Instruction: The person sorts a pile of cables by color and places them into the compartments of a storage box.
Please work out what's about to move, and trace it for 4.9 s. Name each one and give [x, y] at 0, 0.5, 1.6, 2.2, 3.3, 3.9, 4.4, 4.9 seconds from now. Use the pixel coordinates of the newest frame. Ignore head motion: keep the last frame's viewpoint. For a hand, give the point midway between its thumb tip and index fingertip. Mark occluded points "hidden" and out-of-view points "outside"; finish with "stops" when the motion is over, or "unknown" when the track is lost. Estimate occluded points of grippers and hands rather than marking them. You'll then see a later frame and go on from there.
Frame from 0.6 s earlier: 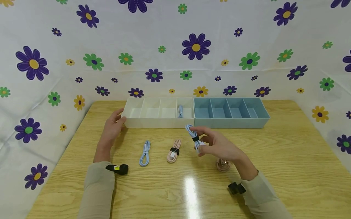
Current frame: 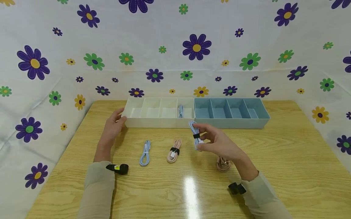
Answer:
light blue coiled cable with black strap: [196, 135] [197, 133] [202, 128] [202, 127] [187, 125] [181, 115] [176, 112] [175, 108]
right hand: [188, 134] [190, 131] [194, 125] [195, 124] [181, 123] [176, 112] [171, 109] [170, 108]

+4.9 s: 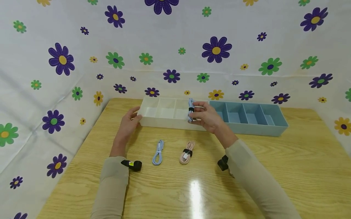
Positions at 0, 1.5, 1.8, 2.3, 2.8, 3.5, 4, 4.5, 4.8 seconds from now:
light blue coiled cable with black strap: [191, 109] [182, 104] [180, 105] [178, 108] [178, 111] stops
right hand: [185, 109] [177, 101] [177, 100] [175, 102] [174, 104] [175, 101] [177, 100] stops

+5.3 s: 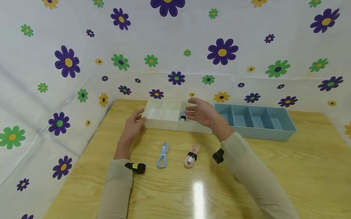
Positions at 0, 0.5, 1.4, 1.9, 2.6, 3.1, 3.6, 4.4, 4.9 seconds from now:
right hand: [183, 101] [192, 104] [195, 108] [201, 110] [206, 118] [205, 126] [207, 130] [193, 136] [181, 139]

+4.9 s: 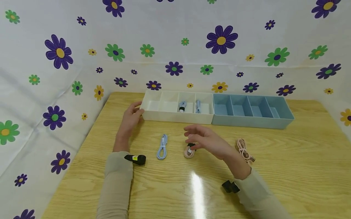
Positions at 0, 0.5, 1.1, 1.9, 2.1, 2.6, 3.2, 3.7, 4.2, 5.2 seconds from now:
light blue coiled cable: [163, 147] [163, 147] [163, 147] [161, 147] [160, 147] [162, 147] [162, 145] [161, 145] [161, 143] [169, 131]
right hand: [181, 131] [169, 138] [159, 142] [154, 146] [154, 147] [156, 147] [154, 145] [156, 147] [157, 145] [162, 130]

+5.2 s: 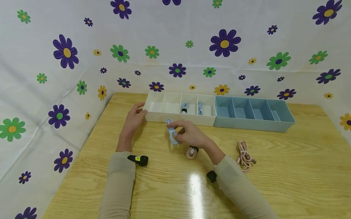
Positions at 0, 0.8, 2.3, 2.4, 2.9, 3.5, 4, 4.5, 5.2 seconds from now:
light blue coiled cable: [172, 132] [173, 114] [171, 99] [171, 99] [168, 102] [165, 106] [166, 106] stops
right hand: [165, 130] [168, 115] [167, 100] [167, 99] [166, 102] [161, 105] [163, 98] stops

